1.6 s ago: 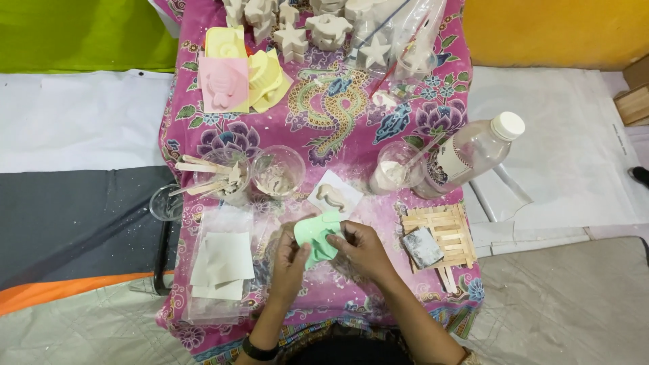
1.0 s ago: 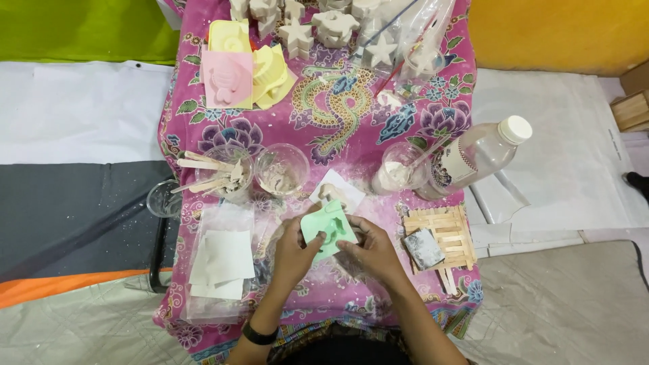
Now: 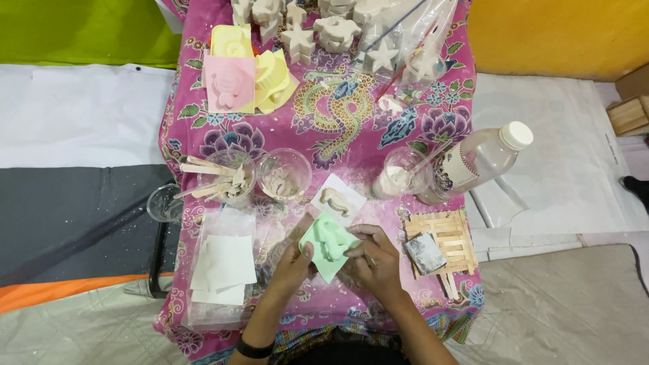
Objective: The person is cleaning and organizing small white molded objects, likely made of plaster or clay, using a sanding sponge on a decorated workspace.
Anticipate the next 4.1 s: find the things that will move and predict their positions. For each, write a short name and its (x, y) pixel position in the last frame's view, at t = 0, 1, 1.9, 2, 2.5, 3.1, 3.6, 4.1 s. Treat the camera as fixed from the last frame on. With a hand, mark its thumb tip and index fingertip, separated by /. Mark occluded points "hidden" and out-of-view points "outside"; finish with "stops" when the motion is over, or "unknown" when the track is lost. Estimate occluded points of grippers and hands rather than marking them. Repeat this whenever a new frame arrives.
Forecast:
green silicone mold: (330, 244) (284, 87) (282, 92) stops
white plaster figurine: (336, 201) (336, 201) (336, 201) (336, 201) (333, 209) stops
small white paper square: (339, 199) (339, 199) (339, 199) (339, 199) (333, 201) (328, 209) stops
left hand: (310, 243)/(316, 253) (328, 236)/(321, 241) (309, 224)/(311, 232) (308, 223)/(310, 232) (320, 217)/(316, 208) (316, 216)/(311, 206) (316, 215)/(312, 206) (316, 213)/(322, 214)
right hand: (350, 247)/(349, 256) (301, 78)/(305, 66) (338, 219)/(344, 185) (342, 216)/(348, 185) (340, 218)/(349, 198) (340, 227)/(357, 195) (340, 225)/(355, 194) (334, 225)/(352, 197)

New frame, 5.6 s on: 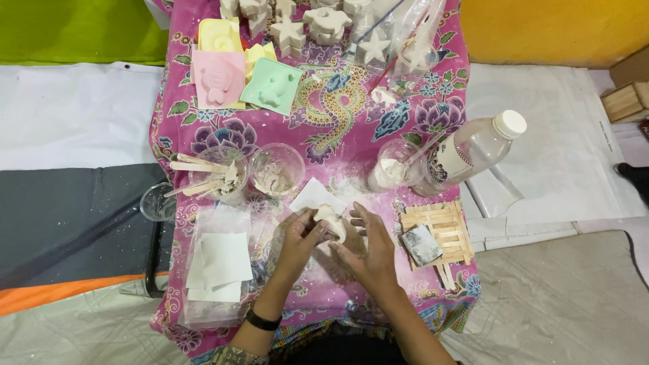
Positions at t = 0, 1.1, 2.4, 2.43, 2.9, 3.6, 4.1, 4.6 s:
white plaster figurine: (330, 222) (352, 213) (348, 227) (348, 226) (347, 228) (333, 208) (325, 203) (322, 201)
gray sanding sponge: (421, 245) (421, 245) (421, 245) (421, 245) (418, 245) (413, 245) (390, 226) (369, 216)
left hand: (326, 226)/(326, 216) (324, 214)/(333, 191) (344, 242)/(332, 222) (345, 242)/(334, 221) (344, 236)/(346, 217) (333, 211)/(330, 206) (323, 204)/(321, 198) (321, 203)/(319, 198)
right hand: (333, 244)/(356, 205) (346, 243)/(366, 212) (373, 234)/(409, 210) (374, 234)/(408, 211) (397, 215)/(400, 194) (413, 251)/(409, 237) (385, 224)/(378, 223) (362, 220)/(370, 209)

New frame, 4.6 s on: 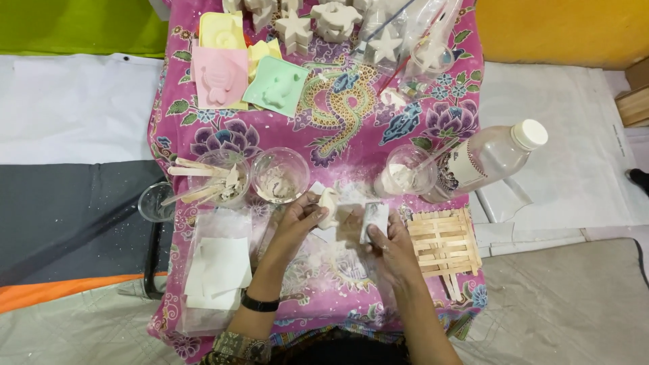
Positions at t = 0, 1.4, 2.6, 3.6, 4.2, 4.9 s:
gray sanding sponge: (375, 223) (351, 213) stops
right hand: (369, 229)/(377, 217) (352, 210)/(350, 210) stops

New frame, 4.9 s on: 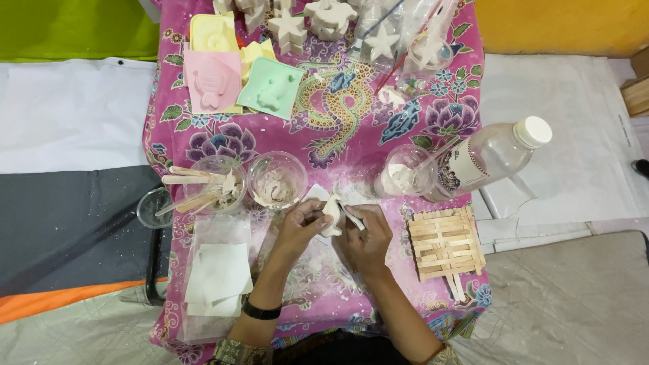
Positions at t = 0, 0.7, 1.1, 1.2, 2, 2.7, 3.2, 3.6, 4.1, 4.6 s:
gray sanding sponge: (353, 218) (351, 219) (355, 218) (353, 219) (353, 221) (357, 223) (361, 219) (357, 226) (367, 218) (370, 214)
right hand: (349, 214)/(345, 213) (348, 215)/(346, 210) (355, 216)/(348, 208) (354, 218)/(347, 209) (353, 219)/(346, 210) (360, 224)/(349, 211) (360, 220)/(356, 211) (349, 221)/(351, 213) (368, 217)/(363, 211) (368, 218)/(368, 210)

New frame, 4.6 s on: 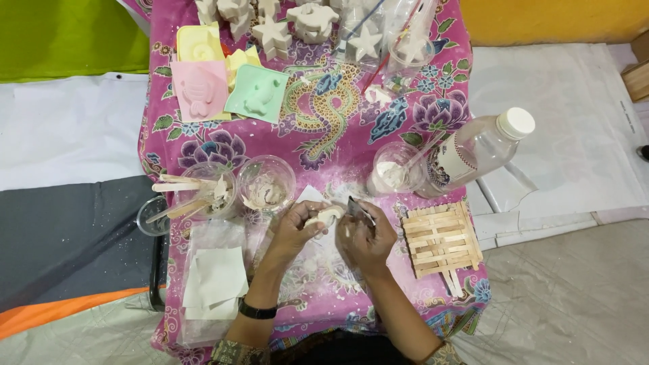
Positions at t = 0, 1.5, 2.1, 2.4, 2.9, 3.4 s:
white plaster figurine: (324, 217) (326, 226) (325, 228) (325, 224) (322, 230) (321, 232)
gray sanding sponge: (360, 212) (355, 233) (350, 236) (361, 228) stops
left hand: (327, 224)/(327, 206) (331, 239)/(322, 224) (327, 236)/(325, 216) (320, 231)/(321, 210) (324, 231)/(326, 208) (324, 235)/(327, 211)
right hand: (358, 216)/(359, 208) (357, 231)/(349, 228) (351, 225)/(341, 228) (360, 221)/(352, 221) (353, 223)/(347, 221) (354, 225)/(348, 220)

